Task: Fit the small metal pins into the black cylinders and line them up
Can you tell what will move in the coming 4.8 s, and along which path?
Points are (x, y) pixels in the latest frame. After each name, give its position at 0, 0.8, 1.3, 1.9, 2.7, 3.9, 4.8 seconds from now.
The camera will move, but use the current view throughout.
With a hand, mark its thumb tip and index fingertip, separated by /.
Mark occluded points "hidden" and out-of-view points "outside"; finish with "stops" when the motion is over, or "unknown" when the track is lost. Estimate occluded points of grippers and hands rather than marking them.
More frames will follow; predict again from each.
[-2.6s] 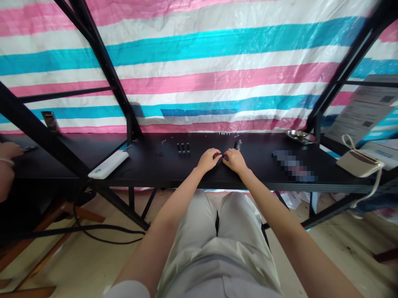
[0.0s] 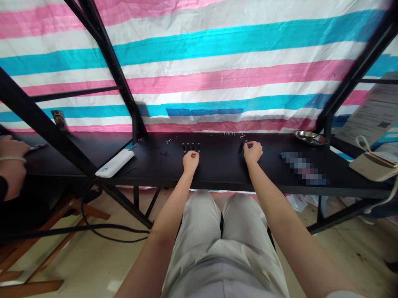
small black cylinder: (245, 145) (241, 146) (237, 146) (216, 153) (216, 153) (223, 153) (216, 153)
left hand: (197, 155)/(198, 156) (200, 156)/(201, 158) (205, 157)/(206, 158) (214, 156)/(217, 153) (212, 152)/(208, 151) (214, 154)/(212, 153) (212, 151)/(209, 151)
right hand: (247, 143)/(248, 145) (241, 146)/(241, 145) (235, 146)/(235, 147) (214, 155)/(215, 151) (219, 154)/(217, 152) (222, 156)/(218, 148) (216, 156)/(215, 154)

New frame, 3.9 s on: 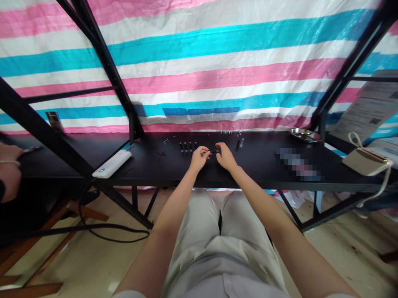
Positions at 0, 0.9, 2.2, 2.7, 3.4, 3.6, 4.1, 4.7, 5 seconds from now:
small black cylinder: (218, 151) (211, 152) (200, 146) stops
small black cylinder: (238, 145) (238, 145) (238, 145) (237, 145) (235, 144) (229, 146) (214, 152) stops
small silver metal pin: (241, 143) (241, 143) (241, 143) (241, 143) hidden hidden hidden (210, 149) (210, 150)
left hand: (211, 153)/(208, 151) (208, 150)/(206, 150) (187, 148)/(190, 150) (192, 147)/(194, 150) (195, 146)/(197, 150) (204, 148)/(204, 146) (212, 156)/(214, 149) (205, 152)/(206, 149) (205, 151)/(207, 149)
right hand: (218, 155)/(214, 147) (212, 155)/(212, 153) (202, 152)/(205, 150) (235, 148)/(239, 149) (233, 147)/(235, 147) (228, 149)/(230, 148) (216, 155)/(216, 154) stops

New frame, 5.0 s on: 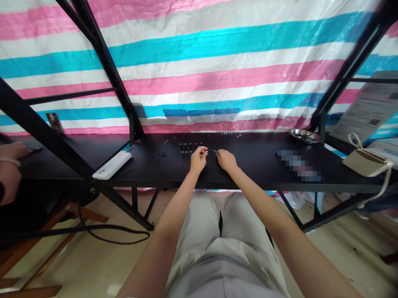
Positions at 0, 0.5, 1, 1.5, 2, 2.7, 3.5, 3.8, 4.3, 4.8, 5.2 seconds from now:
small black cylinder: (216, 152) (217, 152) (214, 153) (215, 148) (205, 147) stops
left hand: (206, 152)/(207, 150) (208, 153)/(208, 150) (211, 155)/(211, 153) (197, 150)/(197, 148) (198, 152)/(199, 150) (199, 152)/(200, 150) (219, 164)/(221, 158) (219, 164)/(220, 157) (219, 164)/(220, 157) (215, 160)/(217, 161) (202, 150)/(204, 159)
right hand: (217, 154)/(218, 155) (219, 153)/(219, 155) (216, 155)/(215, 151) (214, 151)/(215, 151) (203, 151)/(205, 152) (205, 152)/(207, 150) (226, 158)/(227, 153) (227, 158)/(227, 153) (227, 159)/(227, 153) (226, 159)/(227, 153) (216, 156)/(215, 152)

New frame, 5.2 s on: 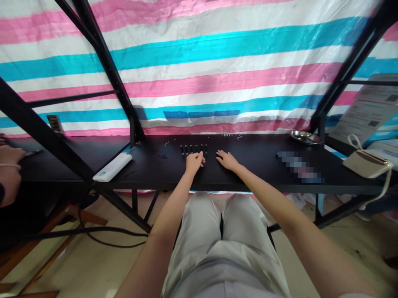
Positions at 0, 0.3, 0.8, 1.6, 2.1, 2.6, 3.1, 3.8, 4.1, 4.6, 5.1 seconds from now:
small black cylinder: (206, 148) (206, 148) (205, 150) (213, 153) (211, 156) (209, 158) (208, 158) (215, 153) (239, 143) stops
small silver metal pin: hidden hidden hidden (209, 153) (209, 156) hidden hidden (216, 149) (242, 140) (241, 140) (244, 142)
left hand: (203, 152)/(205, 160) (203, 153)/(204, 162) (203, 154)/(204, 161) (205, 155)/(204, 154) (209, 158)/(207, 156) stops
right hand: (217, 158)/(215, 153) (207, 155)/(208, 151) (206, 155)/(206, 153) (216, 152)/(216, 154) (213, 156)/(213, 157) (211, 160)/(210, 160) (210, 162)/(208, 163) (214, 156)/(216, 157) (238, 145)/(238, 146) (239, 145)/(240, 145) (241, 148)/(241, 148)

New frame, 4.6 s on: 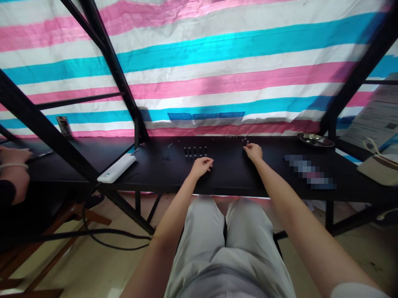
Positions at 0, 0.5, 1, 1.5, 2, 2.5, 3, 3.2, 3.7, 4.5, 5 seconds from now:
small black cylinder: (206, 150) (206, 150) (206, 150) (206, 150) (205, 152) (212, 159) (218, 159) (218, 159) (219, 159) stops
left hand: (213, 162)/(213, 162) (214, 162)/(214, 162) (213, 162)/(213, 163) (209, 159)/(210, 160) (201, 155)/(203, 157) (211, 159)/(209, 157) (212, 159)/(210, 158) (211, 158)/(210, 158) (212, 158)/(210, 158) (213, 159)/(212, 158) (212, 158)/(211, 161)
right hand: (245, 147)/(246, 148) (246, 150)/(247, 150) (247, 152)/(250, 152) (224, 155)/(225, 153) (204, 156)/(206, 155) (215, 161)/(215, 161) (219, 159)/(219, 159) (219, 159)/(219, 159) (220, 158)/(220, 160) (223, 155)/(223, 161) (223, 156)/(222, 161)

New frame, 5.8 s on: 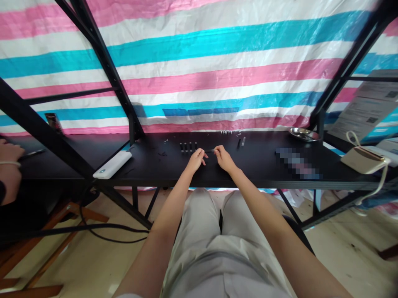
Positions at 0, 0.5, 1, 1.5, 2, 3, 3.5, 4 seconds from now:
small black cylinder: (215, 151) (214, 152) (212, 154) (215, 153) (209, 156) (240, 141) stops
left hand: (204, 150)/(204, 156) (204, 153)/(205, 152) (204, 152)/(204, 154) (203, 152)/(203, 151) (209, 157)/(208, 156) stops
right hand: (216, 151)/(214, 151) (214, 152)/(213, 153) (213, 156)/(211, 155) (217, 154)/(216, 155) (211, 158)/(209, 158) (240, 145)/(240, 145) stops

